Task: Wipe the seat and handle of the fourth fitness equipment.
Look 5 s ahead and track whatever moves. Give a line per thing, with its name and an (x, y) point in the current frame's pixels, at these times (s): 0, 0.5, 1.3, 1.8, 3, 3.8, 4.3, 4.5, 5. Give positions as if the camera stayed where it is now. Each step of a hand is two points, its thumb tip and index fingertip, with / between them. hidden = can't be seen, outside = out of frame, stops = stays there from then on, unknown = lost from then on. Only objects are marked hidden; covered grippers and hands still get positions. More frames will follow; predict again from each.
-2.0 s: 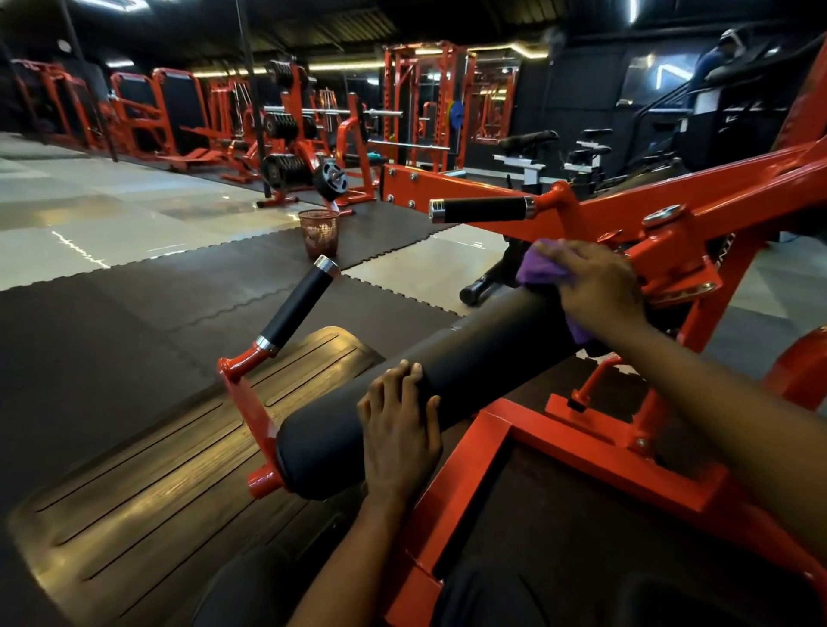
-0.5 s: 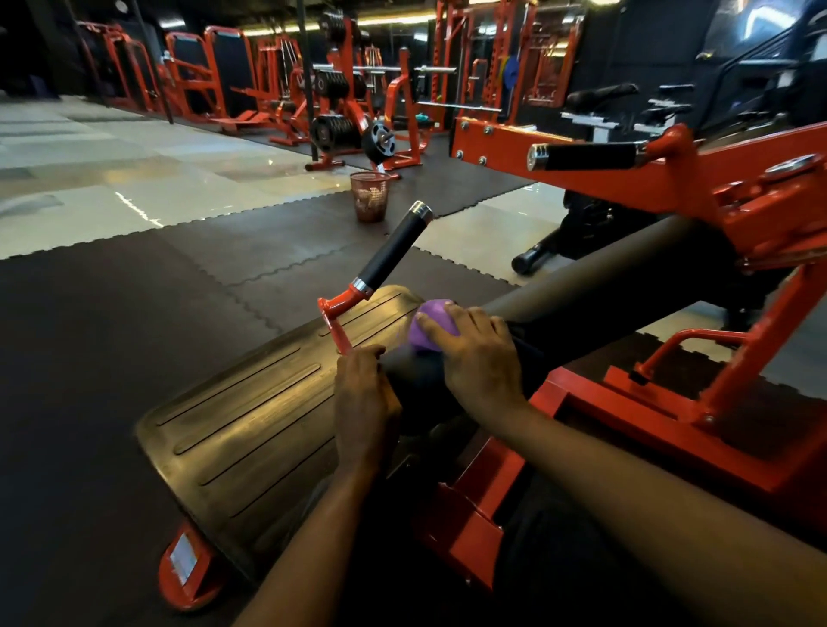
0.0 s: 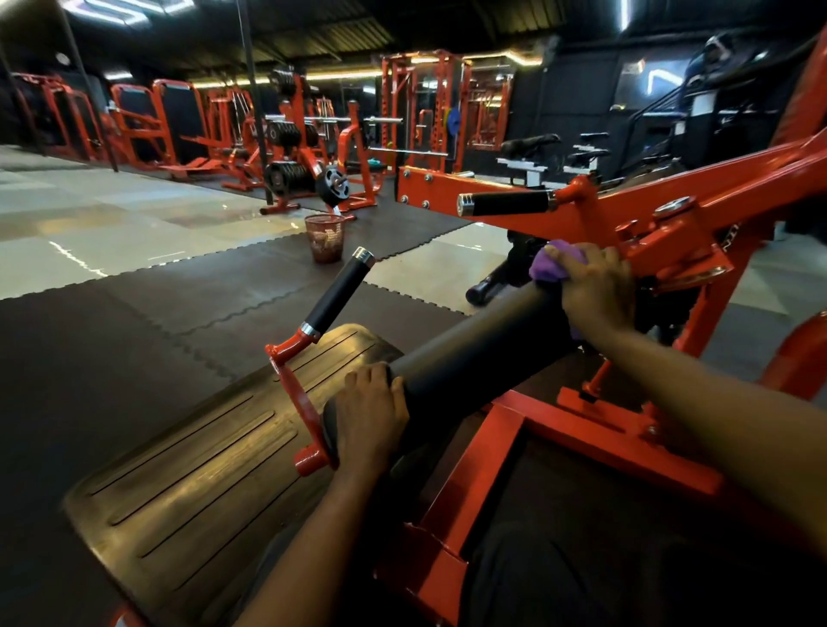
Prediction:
purple towel with black trim: (554, 264) (541, 269) (359, 369) (429, 319) (573, 243) (470, 308) (362, 365) (402, 341) (556, 259)
left hand: (399, 382)/(389, 370) (417, 415)/(395, 389) (316, 447)/(306, 421) (331, 423)/(322, 401) (393, 385)/(388, 370) (413, 432)/(397, 403) (331, 423)/(323, 400) (349, 400)/(344, 379) (392, 406)/(375, 396)
right hand: (577, 266)/(561, 241) (552, 268)/(539, 248) (357, 400)/(353, 374) (421, 334)/(416, 311) (579, 248)/(575, 233) (492, 313)/(477, 288) (365, 388)/(362, 366) (409, 357)/(399, 332) (563, 245)/(555, 243)

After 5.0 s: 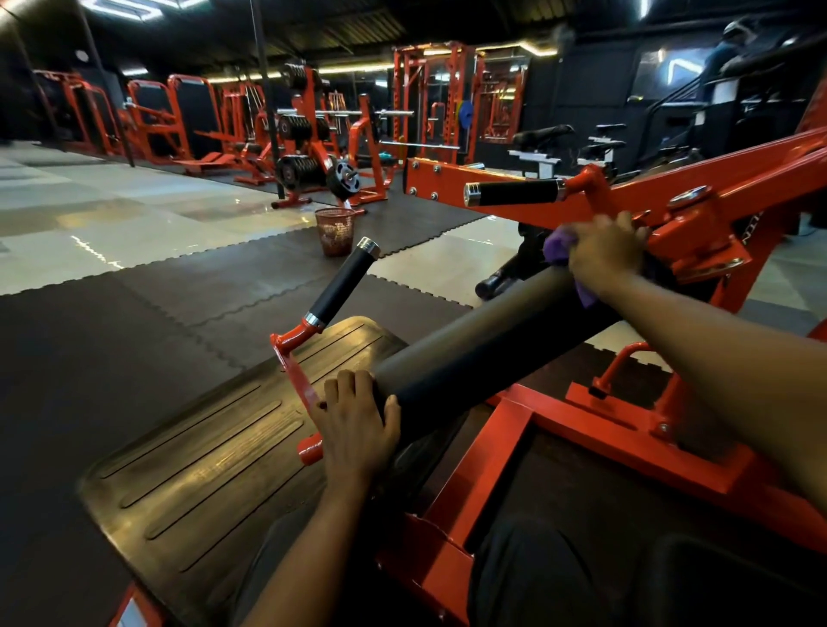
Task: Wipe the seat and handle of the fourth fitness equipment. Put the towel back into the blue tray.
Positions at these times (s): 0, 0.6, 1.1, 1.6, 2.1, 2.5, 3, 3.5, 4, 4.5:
purple towel with black trim: (563, 251) (414, 330) (505, 277) (426, 320) (504, 269) (479, 272) outside outside hidden hidden
left hand: (394, 397)/(377, 387) (367, 382)/(363, 373) (375, 398)/(366, 387) (361, 378)/(362, 379) (398, 322)/(398, 345) (426, 271)/(434, 278) outside outside unknown
right hand: (570, 236)/(563, 235) (429, 342)/(416, 316) (518, 281)/(515, 266) (441, 326)/(435, 294) (507, 275)/(511, 251) (475, 281)/(485, 246) (469, 29)/outside outside unknown

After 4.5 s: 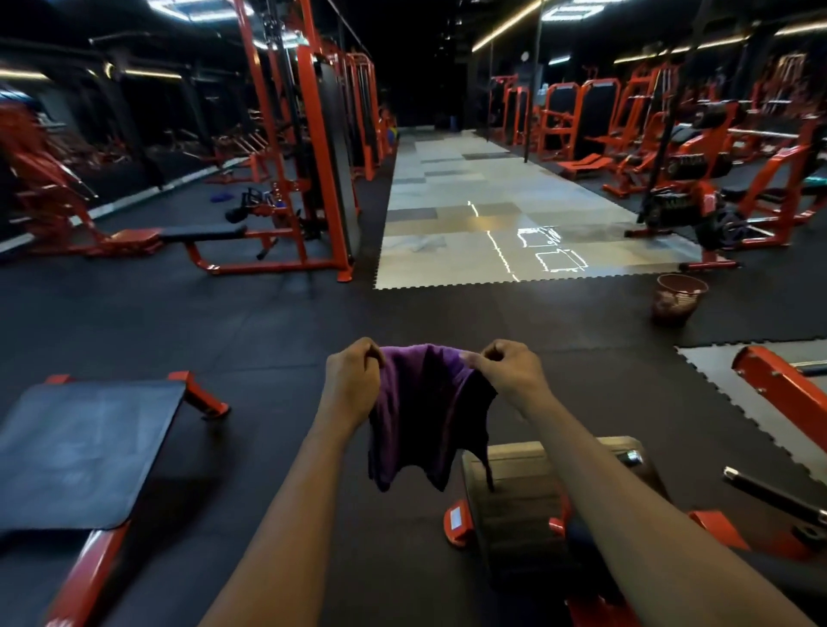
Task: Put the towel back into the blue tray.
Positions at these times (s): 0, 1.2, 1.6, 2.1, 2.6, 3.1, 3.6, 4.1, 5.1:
purple towel with black trim: (429, 407) (375, 399) (333, 379) (316, 363) (286, 269) (235, 253) (202, 216) (177, 204) (109, 189)
left hand: (362, 362)/(378, 367) (333, 327)/(326, 341) (310, 335)/(324, 334) (272, 334)/(275, 329) (246, 245)/(246, 249) (202, 222)/(196, 225) (179, 206)/(175, 202) (154, 195)/(156, 195) (92, 183)/(90, 180)
right hand: (469, 360)/(478, 367) (401, 317)/(402, 350) (323, 329)/(330, 338) (329, 307)/(324, 312) (303, 233)/(298, 242) (241, 234)/(246, 232) (211, 198)/(215, 202) (182, 187)/(183, 189) (113, 181)/(111, 177)

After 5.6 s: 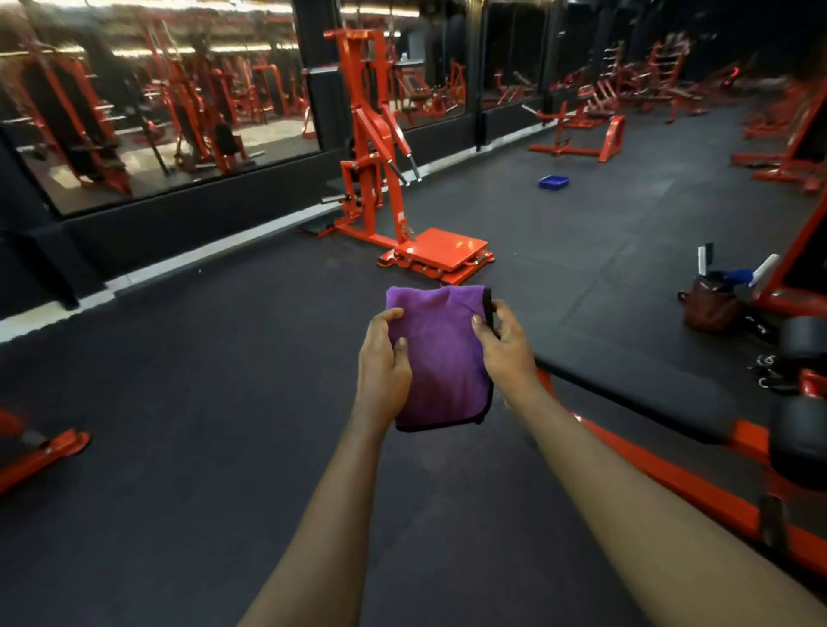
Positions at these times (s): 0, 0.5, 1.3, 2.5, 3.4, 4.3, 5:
purple towel with black trim: (441, 357) (458, 235) (488, 152) (546, 115) (576, 101) (591, 100) (589, 98)
left hand: (397, 340)/(399, 310) (436, 219)/(440, 204) (476, 145)/(481, 136) (540, 110)/(543, 105) (569, 98)/(572, 94) (586, 96)/(588, 93) (584, 96)/(584, 93)
right hand: (472, 315)/(469, 302) (479, 213)/(479, 207) (504, 140)/(505, 137) (558, 108)/(557, 106) (585, 95)/(585, 94) (599, 94)/(598, 93) (595, 94)/(594, 94)

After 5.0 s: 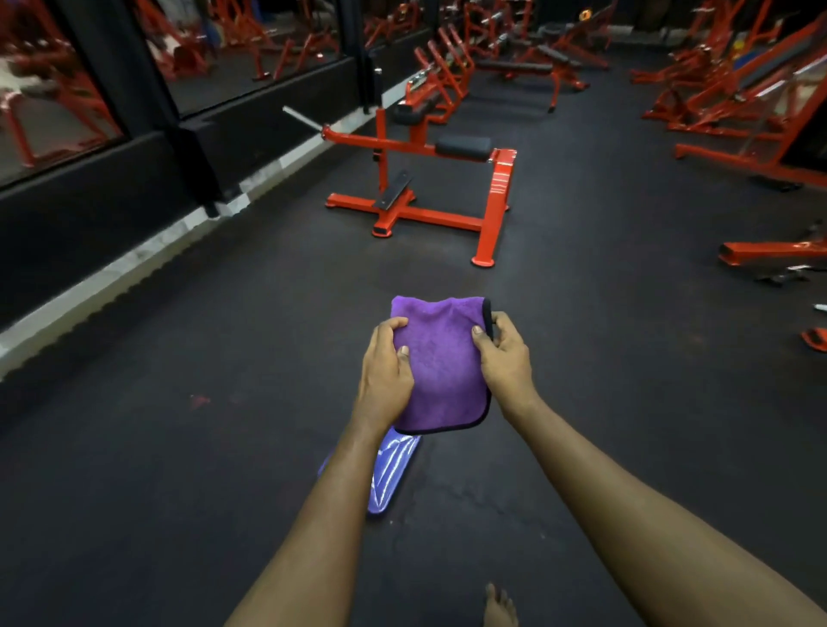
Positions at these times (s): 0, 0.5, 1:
purple towel with black trim: (441, 365) (365, 299) (309, 304)
left hand: (401, 349)/(404, 322) (330, 298)/(323, 278) (283, 316)/(268, 302)
right hand: (475, 331)/(471, 330) (379, 268)/(375, 268) (314, 274)/(312, 275)

